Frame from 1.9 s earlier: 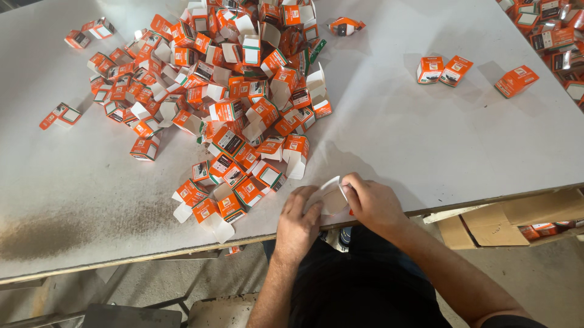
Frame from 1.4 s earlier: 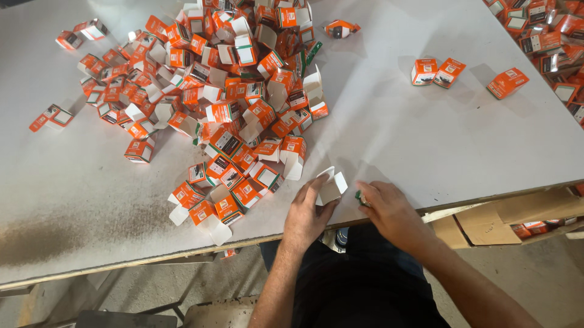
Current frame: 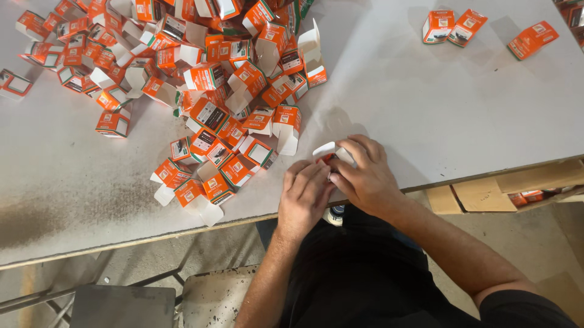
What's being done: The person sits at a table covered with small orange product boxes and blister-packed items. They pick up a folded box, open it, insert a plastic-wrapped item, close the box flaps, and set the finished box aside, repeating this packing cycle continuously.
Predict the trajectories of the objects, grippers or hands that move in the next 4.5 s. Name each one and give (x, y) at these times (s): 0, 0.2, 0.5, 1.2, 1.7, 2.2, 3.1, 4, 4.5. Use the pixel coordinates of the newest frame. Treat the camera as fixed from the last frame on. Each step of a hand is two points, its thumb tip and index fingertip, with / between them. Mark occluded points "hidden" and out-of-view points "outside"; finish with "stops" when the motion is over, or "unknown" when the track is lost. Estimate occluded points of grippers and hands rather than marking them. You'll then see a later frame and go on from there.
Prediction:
small orange product box: (330, 159) (335, 162) (329, 165) (337, 172) (335, 176) (334, 174) (438, 41) stops
small orange product box: (314, 66) (314, 66) (314, 66) (314, 66) (314, 66) (314, 66) (314, 66) (314, 170) (331, 169)
plastic-wrapped orange item: hidden hidden hidden hidden hidden hidden (310, 6) (331, 100) (344, 157)
left hand: (332, 186)/(328, 167) (332, 185)/(332, 168) (331, 187)/(328, 173) (339, 192)/(333, 179) (339, 191)/(321, 173) (338, 188)/(328, 173) (335, 199)/(326, 187) (331, 185)/(319, 159) (331, 186)/(317, 160)
right hand: (333, 177)/(333, 163) (341, 178)/(347, 151) (342, 183)/(342, 156) (347, 175)/(344, 150) (343, 180)/(334, 166) (344, 184)/(332, 172) (281, 15)/outside (358, 170)/(355, 158) (327, 160)/(333, 151)

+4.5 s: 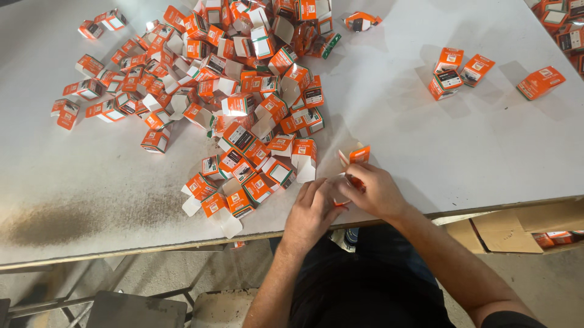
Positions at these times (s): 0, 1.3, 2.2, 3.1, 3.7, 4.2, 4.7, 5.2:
small orange product box: (339, 191) (327, 181) (327, 176) (333, 179) (343, 190) (342, 189) (383, 142) (427, 89)
small orange product box: (356, 158) (356, 158) (356, 158) (356, 158) (356, 158) (356, 158) (304, 182) (311, 202)
plastic-wrapped orange item: (357, 183) (336, 180) (329, 180) (338, 183) hidden hidden hidden hidden
plastic-wrapped orange item: (323, 45) (323, 45) (323, 45) (323, 45) (323, 45) (323, 45) (323, 45) (337, 84)
left hand: (343, 210)/(330, 183) (338, 199)/(330, 162) (335, 198)/(319, 173) (339, 203)/(337, 186) (340, 211)/(327, 186) (341, 210)/(341, 196) (318, 208)/(319, 181) (327, 217)/(315, 208)
right hand: (340, 185)/(347, 177) (347, 192)/(331, 178) (334, 194)/(333, 173) (345, 188)/(340, 180) (347, 210)/(342, 187) (353, 206)/(345, 192) (376, 107)/(381, 95) (329, 89)/(330, 82)

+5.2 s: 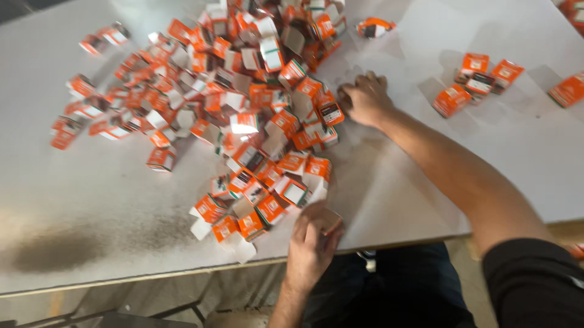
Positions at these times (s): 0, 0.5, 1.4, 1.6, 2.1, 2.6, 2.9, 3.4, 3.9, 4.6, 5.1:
small orange product box: (327, 221) (353, 214) (356, 209) (351, 207) (356, 207) (353, 204) (356, 195) (353, 201) (356, 210) (387, 176) (447, 119)
plastic-wrapped orange item: (347, 95) (358, 127) (385, 206) (394, 207) (365, 218) (356, 211) (355, 203) hidden hidden hidden hidden
left hand: (341, 233)/(329, 225) (366, 223)/(351, 199) (361, 222)/(350, 195) (359, 221)/(348, 191) (360, 224)/(354, 198) (361, 226)/(351, 197) (361, 218)/(341, 197) (356, 220)/(351, 204) (356, 223)/(344, 212) (285, 112)/(288, 105) (256, 34)/(250, 11)
right hand: (338, 99)/(338, 92) (386, 232)/(381, 223) (372, 212)/(383, 190) (385, 221)/(387, 193) (379, 225)/(359, 205) (361, 212)/(359, 203) (358, 197)/(361, 178) (365, 215)/(363, 191) (365, 221)/(356, 204) (393, 188)/(381, 171) (422, 171)/(422, 154)

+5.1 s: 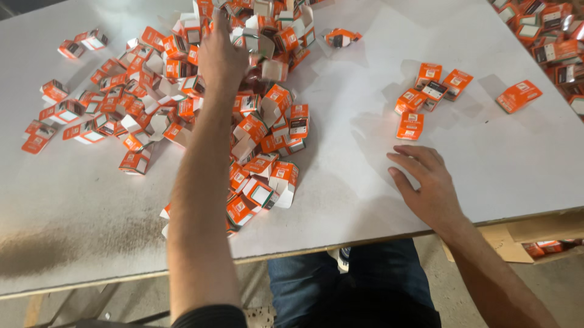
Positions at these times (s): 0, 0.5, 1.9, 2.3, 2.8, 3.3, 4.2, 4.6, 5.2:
small orange product box: (284, 179) (284, 179) (328, 209) (325, 203) (325, 202) (331, 202) (328, 214) (345, 197) (401, 77)
small orange product box: (298, 122) (298, 122) (298, 122) (298, 122) (298, 122) (298, 122) (298, 122) (298, 122) (299, 173)
plastic-wrapped orange item: hidden (349, 211) (367, 193) (334, 210) (337, 211) (344, 210) hidden hidden hidden
left hand: (233, 42)/(226, 20) (346, 220)/(337, 206) (340, 224)/(323, 197) (343, 224)/(327, 196) (341, 225)/(329, 202) (343, 224)/(339, 210) (342, 229)/(325, 213) (338, 231)/(340, 214) (348, 240)/(340, 217)
right hand: (390, 171)/(389, 155) (337, 219)/(335, 192) (359, 202)/(370, 185) (336, 211)/(338, 200) (343, 217)/(338, 199) (358, 210)/(359, 187) (342, 223)/(336, 208) (353, 212)/(356, 199) (318, 44)/(335, 15)

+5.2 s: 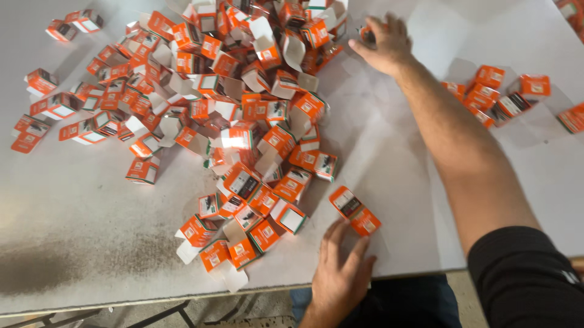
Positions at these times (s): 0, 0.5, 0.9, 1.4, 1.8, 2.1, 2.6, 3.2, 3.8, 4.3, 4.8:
small orange product box: hidden hidden hidden (332, 164) (314, 170) (314, 186) (329, 225) (350, 227) (349, 235) (350, 223) (351, 223)
small orange product box: (354, 211) (362, 224) (358, 209) hidden hidden hidden hidden hidden hidden hidden hidden
plastic-wrapped orange item: hidden hidden hidden hidden (401, 106) (433, 272) (366, 238) (370, 246) (380, 238) (388, 231) (356, 235)
plastic-wrapped orange item: hidden (342, 29) (376, 74) (414, 93) (420, 96) stops
left hand: (373, 260)/(367, 236) (380, 258)/(374, 235) (363, 233)/(360, 205) (321, 181)/(317, 150) (323, 182)/(302, 159) (331, 195)/(303, 165) (346, 226)/(325, 199) (353, 248)/(335, 209) (344, 244)/(334, 242) (354, 241)/(341, 213) (364, 245)/(348, 215)
right hand: (343, 42)/(362, 10) (288, 70)/(299, 27) (333, 114)/(343, 82) (358, 107)/(372, 98) (406, 72)/(410, 76) (426, 242)/(426, 242) (355, 243)/(357, 217) (351, 242)/(355, 222) (363, 221)/(365, 218) (386, 249)/(397, 211) (361, 240)/(351, 221)

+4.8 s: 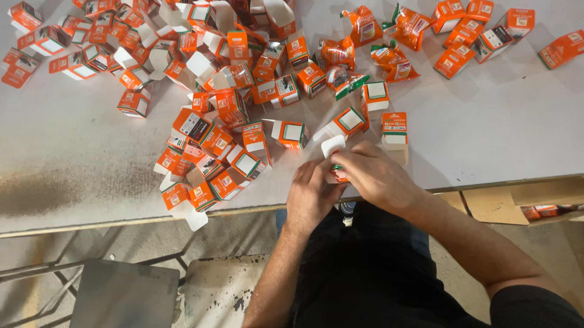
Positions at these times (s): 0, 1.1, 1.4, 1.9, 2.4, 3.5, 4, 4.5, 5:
small orange product box: (336, 162) (341, 166) (336, 163) (339, 162) (343, 173) (451, 112) (461, 69) stops
small orange product box: (394, 130) (394, 130) (394, 130) (394, 130) (394, 130) (394, 151) (357, 185) (345, 181) (345, 174)
plastic-wrapped orange item: (393, 62) (393, 62) (393, 62) (393, 62) (393, 62) (393, 62) (376, 61) (412, 121) (369, 176)
left hand: (347, 185)/(334, 155) (338, 187)/(332, 167) (336, 185)/(337, 170) (338, 184)/(338, 169) (343, 188)/(330, 178) (370, 183)/(376, 160) (344, 185)/(356, 152) (337, 167)/(337, 158) (333, 179)/(330, 160)
right hand: (344, 177)/(335, 159) (343, 180)/(341, 163) (343, 179)/(340, 161) (345, 181)/(351, 156) (348, 181)/(344, 154) (449, 130)/(460, 112) (366, 74)/(372, 54) (409, 108)/(404, 100) (355, 165)/(362, 147)

